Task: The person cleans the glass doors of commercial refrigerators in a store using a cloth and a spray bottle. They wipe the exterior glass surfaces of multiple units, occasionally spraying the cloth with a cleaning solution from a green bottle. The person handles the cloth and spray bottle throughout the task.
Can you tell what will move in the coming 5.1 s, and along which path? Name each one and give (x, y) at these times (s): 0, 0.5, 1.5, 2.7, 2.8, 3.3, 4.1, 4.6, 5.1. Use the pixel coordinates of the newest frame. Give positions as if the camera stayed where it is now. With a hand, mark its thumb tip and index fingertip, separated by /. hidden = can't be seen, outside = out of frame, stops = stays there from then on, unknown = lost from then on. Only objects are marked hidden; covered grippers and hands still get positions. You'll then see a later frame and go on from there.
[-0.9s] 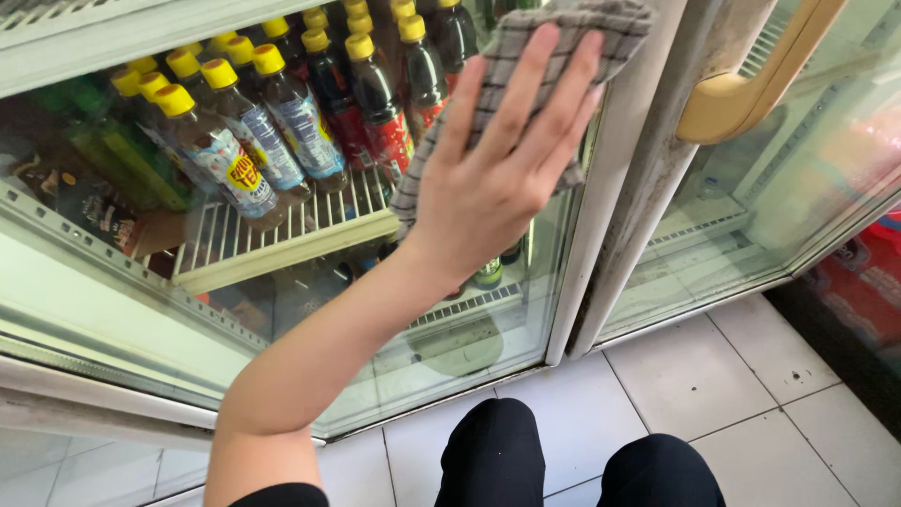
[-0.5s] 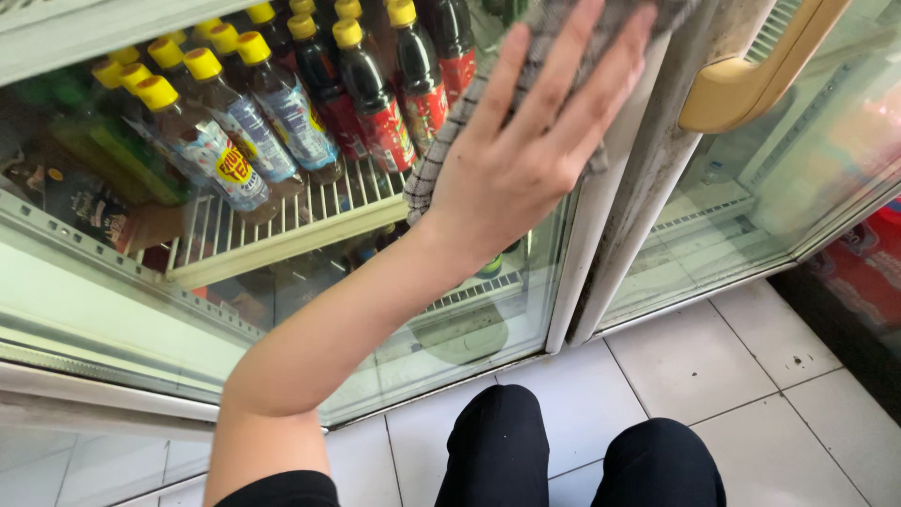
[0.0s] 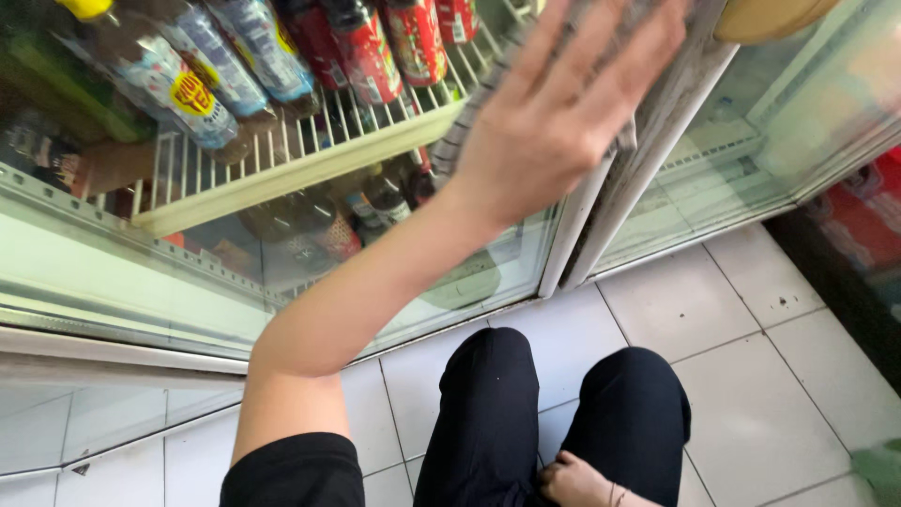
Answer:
grey checkered cloth: (549, 63) (496, 187) (470, 307) (273, 340) (291, 361) (403, 241) hidden hidden hidden
left hand: (570, 117)/(614, 73) (516, 208)/(540, 184) (492, 324)/(499, 312) (302, 349)/(308, 330) (326, 358)/(334, 342) (435, 267)/(445, 246) unknown
right hand: (542, 504)/(542, 485) (573, 362)/(570, 342) (553, 313)/(552, 298) (415, 349)/(404, 338) (433, 343)/(423, 333) (516, 311)/(507, 299) outside unknown

